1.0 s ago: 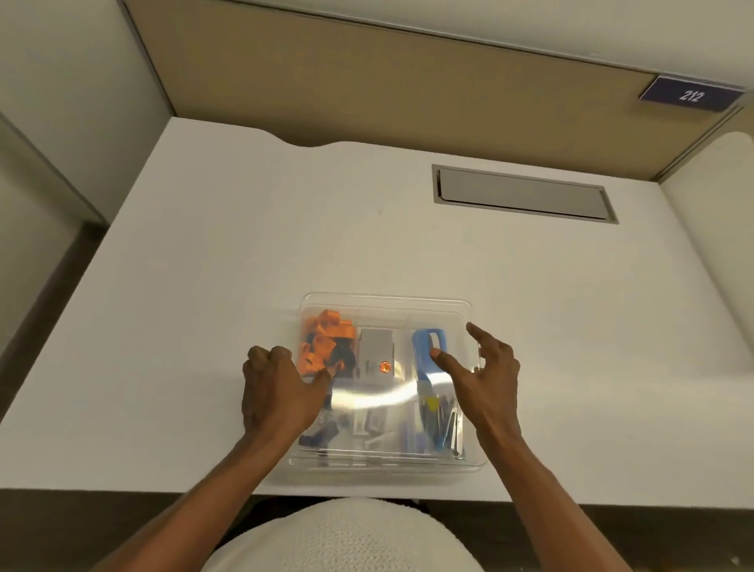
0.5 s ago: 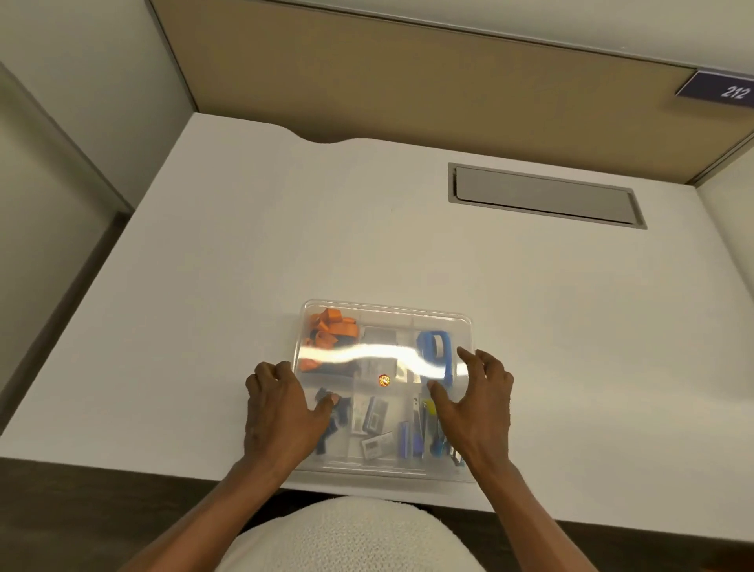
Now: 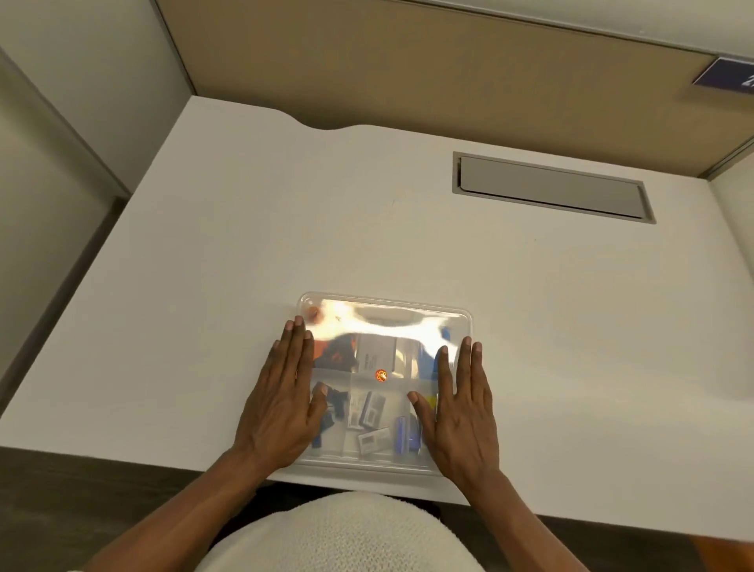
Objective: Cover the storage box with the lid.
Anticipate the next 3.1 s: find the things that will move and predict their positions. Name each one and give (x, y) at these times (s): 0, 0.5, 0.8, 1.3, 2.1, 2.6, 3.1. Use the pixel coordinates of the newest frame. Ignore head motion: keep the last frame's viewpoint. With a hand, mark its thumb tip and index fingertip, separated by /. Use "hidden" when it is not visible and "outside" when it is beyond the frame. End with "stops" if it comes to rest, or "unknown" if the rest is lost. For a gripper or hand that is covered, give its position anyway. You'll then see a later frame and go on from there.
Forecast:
left hand: (322, 383)/(306, 333) (347, 391)/(307, 324) (347, 389)/(307, 325) (355, 387)/(321, 300) (356, 386)/(323, 300) stops
right hand: (418, 394)/(451, 348) (412, 392)/(449, 346) (412, 392)/(448, 346) (412, 391)/(448, 346) (407, 371)/(456, 313) (402, 413)/(456, 352) (407, 401)/(452, 342)

